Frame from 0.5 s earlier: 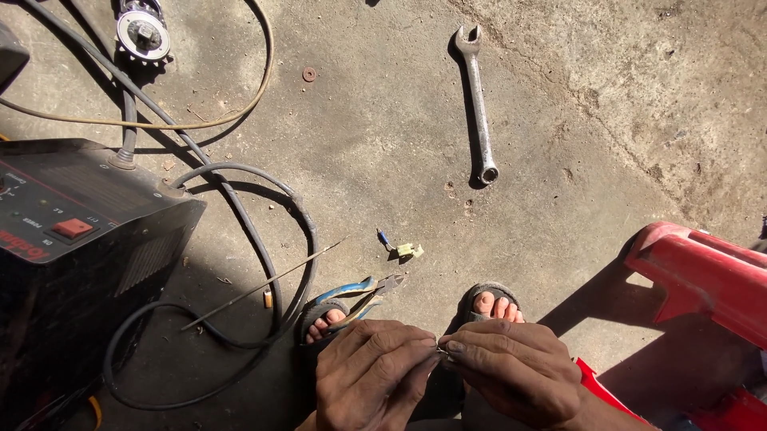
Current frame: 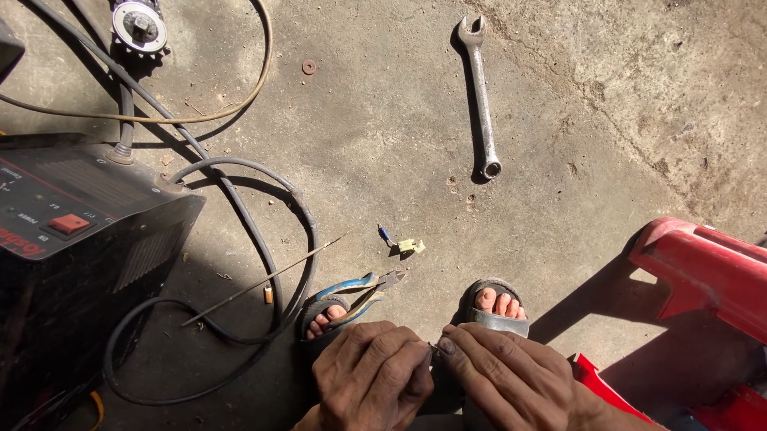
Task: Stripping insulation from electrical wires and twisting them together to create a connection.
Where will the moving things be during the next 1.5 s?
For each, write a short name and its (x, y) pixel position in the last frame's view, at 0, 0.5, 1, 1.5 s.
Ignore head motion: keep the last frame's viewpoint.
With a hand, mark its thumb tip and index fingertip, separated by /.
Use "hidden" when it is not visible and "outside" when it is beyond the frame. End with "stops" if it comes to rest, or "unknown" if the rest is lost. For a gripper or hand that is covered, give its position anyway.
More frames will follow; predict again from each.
thin electrical wires: (434, 348) (434, 342) (433, 333) (433, 328)
left hand: (427, 359)/(426, 348) (431, 361)/(426, 338) (430, 337)/(425, 331) (429, 338)/(427, 328)
right hand: (469, 394)/(445, 349) (444, 353)/(432, 341) (440, 341)/(438, 347) (442, 337)/(436, 349)

